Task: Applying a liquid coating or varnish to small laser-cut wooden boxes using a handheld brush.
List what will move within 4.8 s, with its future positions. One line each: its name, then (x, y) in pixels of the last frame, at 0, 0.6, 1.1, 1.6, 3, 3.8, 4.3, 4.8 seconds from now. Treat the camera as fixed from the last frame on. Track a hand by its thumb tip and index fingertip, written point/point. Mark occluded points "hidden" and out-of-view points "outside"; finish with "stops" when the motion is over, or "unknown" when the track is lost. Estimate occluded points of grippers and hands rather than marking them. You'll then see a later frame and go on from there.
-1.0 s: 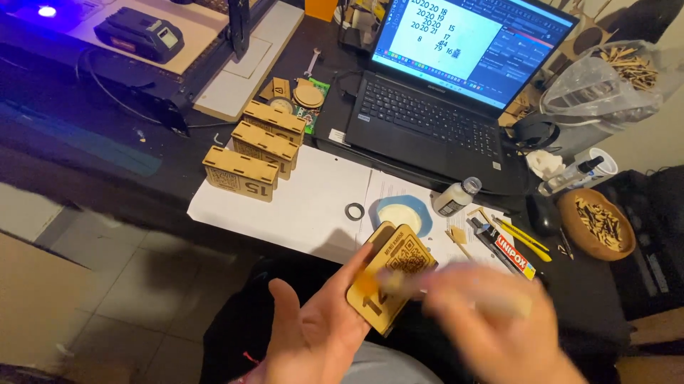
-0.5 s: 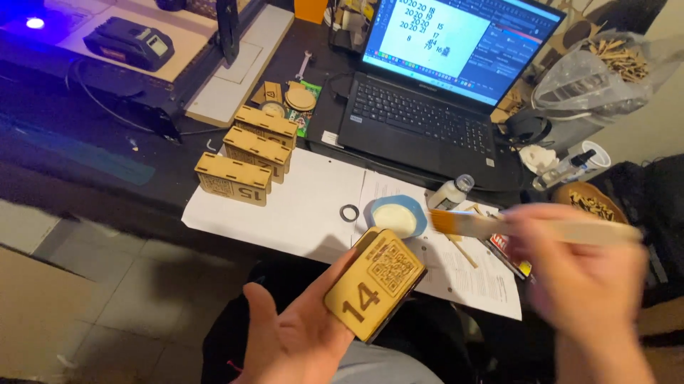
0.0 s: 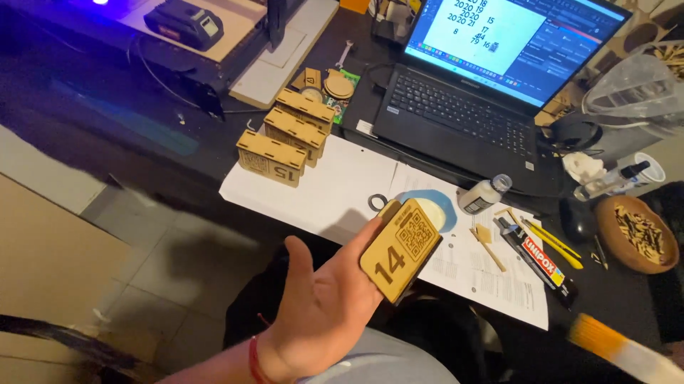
laser-cut wooden box marked 14: (401, 251) (411, 236) (420, 235) (421, 243) (405, 254) (367, 210) (355, 195) (350, 200)
flat paintbrush with wooden handle: (641, 361) (465, 343) (465, 331) (477, 324) (570, 265) (535, 326) (525, 346) (556, 298)
left hand: (294, 232)/(398, 210) (317, 242)/(392, 197) (317, 257)/(403, 199) (319, 263)/(404, 210) (415, 283)/(410, 252) (237, 208)/(336, 169) (261, 183)/(323, 159) (254, 192)/(325, 169)
right hand: (660, 376)/(635, 362) (478, 349)/(468, 351) (485, 343)/(473, 335) (501, 363)/(509, 361) (582, 282)/(575, 260) unknown

